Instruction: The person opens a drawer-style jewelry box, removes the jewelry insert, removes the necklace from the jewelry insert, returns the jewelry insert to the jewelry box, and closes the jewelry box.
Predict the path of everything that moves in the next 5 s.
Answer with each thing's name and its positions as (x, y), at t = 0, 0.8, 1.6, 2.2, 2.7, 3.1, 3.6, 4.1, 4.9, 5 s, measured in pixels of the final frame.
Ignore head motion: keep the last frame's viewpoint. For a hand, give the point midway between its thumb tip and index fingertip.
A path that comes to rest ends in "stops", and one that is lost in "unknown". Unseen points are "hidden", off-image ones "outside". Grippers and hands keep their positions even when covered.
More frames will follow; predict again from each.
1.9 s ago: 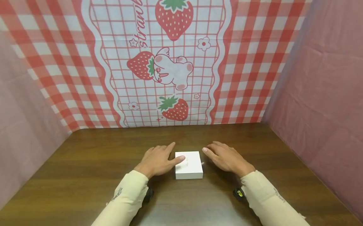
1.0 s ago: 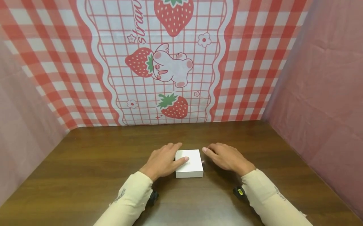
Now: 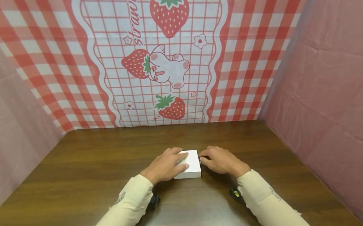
right hand: (203, 158) (202, 163) (206, 163) (207, 162) (209, 161) (210, 161) (211, 161) stops

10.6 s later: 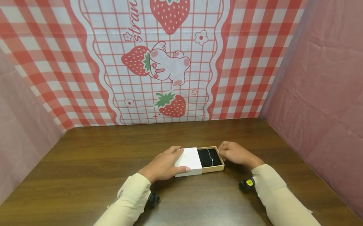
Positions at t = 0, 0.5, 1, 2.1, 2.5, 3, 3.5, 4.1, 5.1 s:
white drawer-style jewelry box: (196, 161) (196, 161) (197, 162) (200, 163) (206, 170) stops
left hand: (190, 157) (190, 157) (190, 157) (203, 158) (209, 158) (207, 158) (206, 159) (205, 159) (205, 155)

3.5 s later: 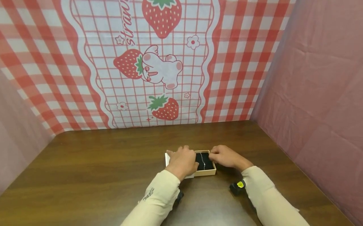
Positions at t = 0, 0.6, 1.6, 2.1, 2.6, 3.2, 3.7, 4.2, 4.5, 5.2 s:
black foam jewelry insert: (204, 161) (205, 161) (203, 160) (203, 159) (203, 158) (203, 157) (203, 155) (202, 153) (201, 151) (200, 147)
thin silver necklace: (204, 162) (204, 162) (204, 162) (203, 160) (204, 159) (205, 157) (204, 156) (203, 153) (203, 152) (202, 149)
left hand: (198, 161) (198, 161) (198, 157) (199, 156) (200, 155) (200, 152) (199, 150) (196, 148) (195, 146) (194, 144)
right hand: (215, 159) (215, 158) (214, 157) (215, 156) (216, 154) (215, 152) (216, 152) (217, 151) (217, 151) (215, 146)

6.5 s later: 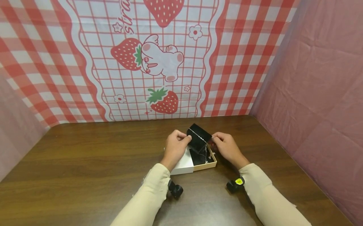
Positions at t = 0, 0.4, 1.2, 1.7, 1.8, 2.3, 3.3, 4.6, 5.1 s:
right hand: (214, 140) (213, 140) (208, 144) (209, 144) (209, 143) (211, 142) (214, 137) (215, 134) (214, 133)

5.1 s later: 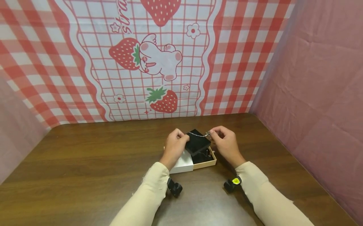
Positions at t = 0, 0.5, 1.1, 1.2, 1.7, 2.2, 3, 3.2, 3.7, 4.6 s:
black foam jewelry insert: (197, 143) (198, 146) (198, 150) (198, 151) (198, 151) stops
thin silver necklace: (205, 135) (206, 136) (206, 133) (207, 133) (207, 132) (208, 132) (211, 128) (211, 128) (213, 126) (213, 124)
right hand: (213, 132) (213, 132) (213, 131) (213, 131) (213, 131) (214, 130) (217, 127) (217, 126) (220, 124) (219, 123)

